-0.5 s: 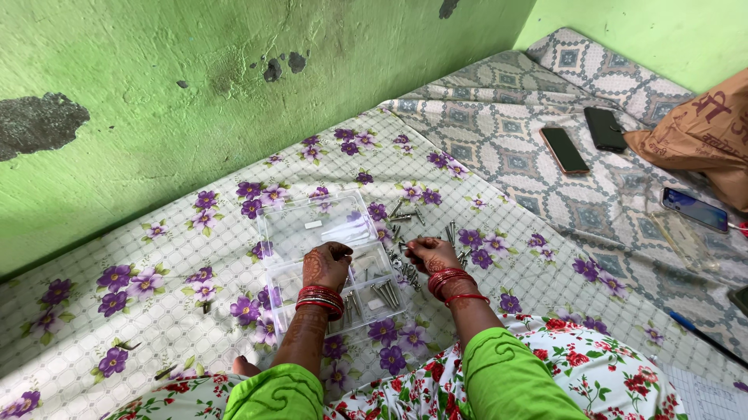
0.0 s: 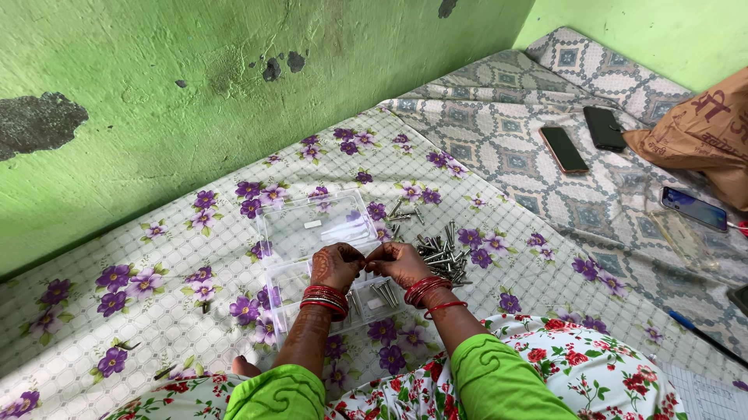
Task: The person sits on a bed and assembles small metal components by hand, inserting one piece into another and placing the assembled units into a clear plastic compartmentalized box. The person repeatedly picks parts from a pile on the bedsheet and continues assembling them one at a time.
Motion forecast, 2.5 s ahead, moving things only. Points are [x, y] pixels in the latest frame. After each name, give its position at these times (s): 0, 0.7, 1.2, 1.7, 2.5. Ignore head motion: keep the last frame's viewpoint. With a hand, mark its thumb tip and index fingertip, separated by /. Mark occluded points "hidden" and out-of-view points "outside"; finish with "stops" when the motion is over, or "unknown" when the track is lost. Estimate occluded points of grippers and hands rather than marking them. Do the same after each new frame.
left hand: [362, 262]/[362, 258] [366, 261]/[364, 244] [347, 254]/[346, 244] stops
right hand: [370, 265]/[369, 261] [373, 263]/[374, 257] [385, 264]/[380, 268] [379, 263]/[370, 262] [380, 272]/[370, 280]

